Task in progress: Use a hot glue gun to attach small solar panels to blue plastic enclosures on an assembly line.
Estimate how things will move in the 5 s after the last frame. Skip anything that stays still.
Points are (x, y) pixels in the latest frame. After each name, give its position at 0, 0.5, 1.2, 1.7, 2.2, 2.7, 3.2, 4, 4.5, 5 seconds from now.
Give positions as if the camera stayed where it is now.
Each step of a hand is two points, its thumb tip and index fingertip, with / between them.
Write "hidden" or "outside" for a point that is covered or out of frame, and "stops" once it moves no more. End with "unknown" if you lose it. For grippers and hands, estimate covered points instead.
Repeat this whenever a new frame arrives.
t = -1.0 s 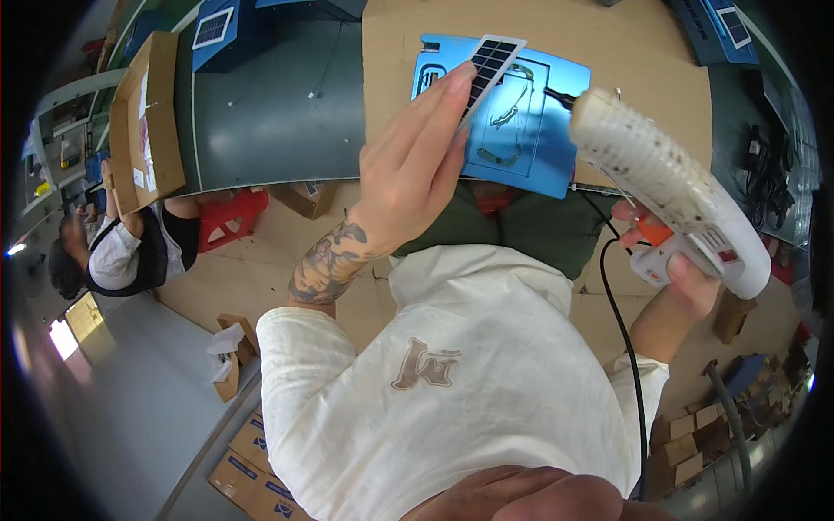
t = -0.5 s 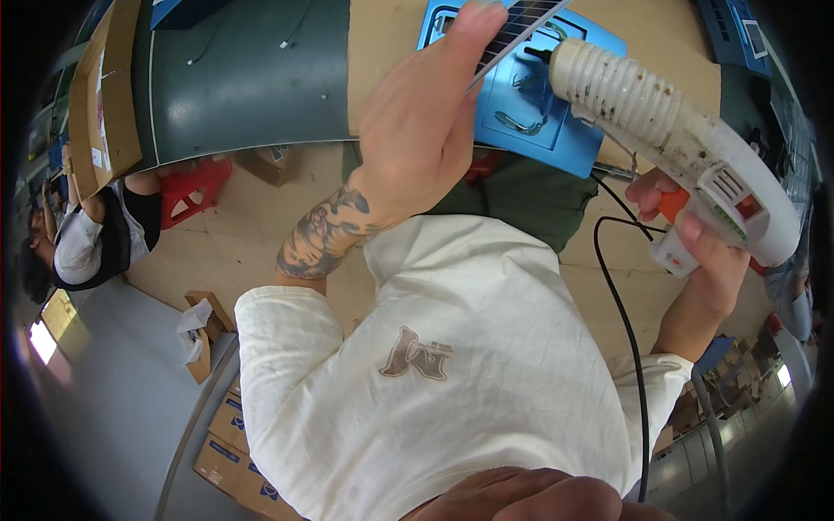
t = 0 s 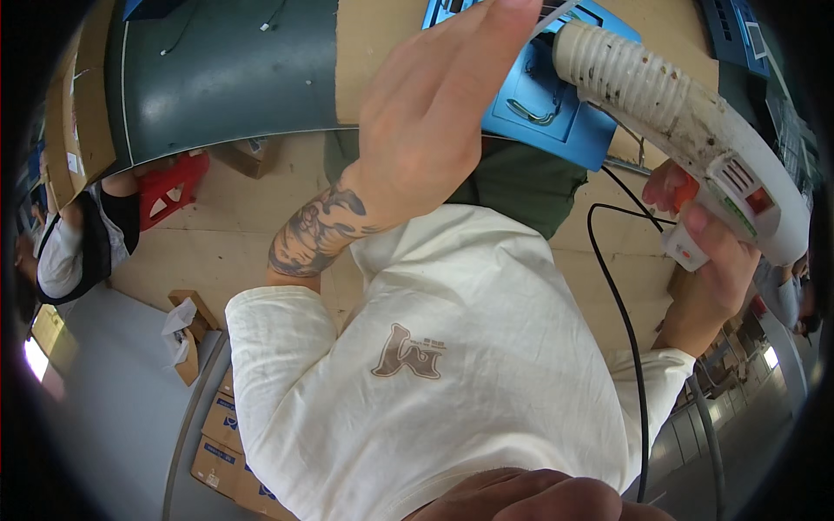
white hot glue gun: (684, 130) (687, 139) (694, 170) (747, 167) (738, 169) (752, 139) (756, 121) (720, 192) (683, 173) (681, 179)
small white-framed solar panel: (545, 13) (544, 15) (552, 19) (558, 22) (565, 15) hidden hidden (527, 24) (529, 47) (542, 43)
left hand: (461, 64)/outside (461, 68)/outside (482, 56)/outside (475, 50)/outside (473, 51)/outside (480, 53)/outside (487, 54)/outside (484, 83)/(556, 62) (493, 96)/(560, 73) (504, 151)/(580, 82)
right hand: (698, 221)/(682, 155) (689, 242)/(688, 176) (696, 257)/(692, 209) (751, 284)/(744, 210) (739, 266)/(740, 210) (754, 239)/(766, 184) (773, 241)/(773, 183) (712, 267)/(701, 221) (682, 247)/(664, 204) (670, 238)/(659, 206)

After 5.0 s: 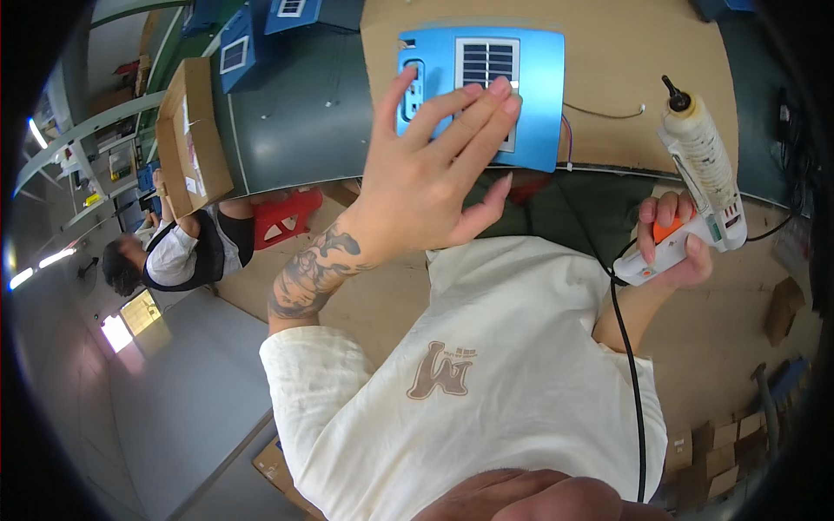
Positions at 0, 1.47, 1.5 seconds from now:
white hot glue gun: (697, 176) (691, 99) (691, 97)
blue plastic enclosure: (482, 98) (512, 20) (514, 22)
left hand: (487, 179)/(517, 110) (427, 1)/(492, 1) (429, 3)/(493, 4)
right hand: (696, 245)/(678, 211) (676, 187)/(623, 71) (675, 187)/(624, 70)

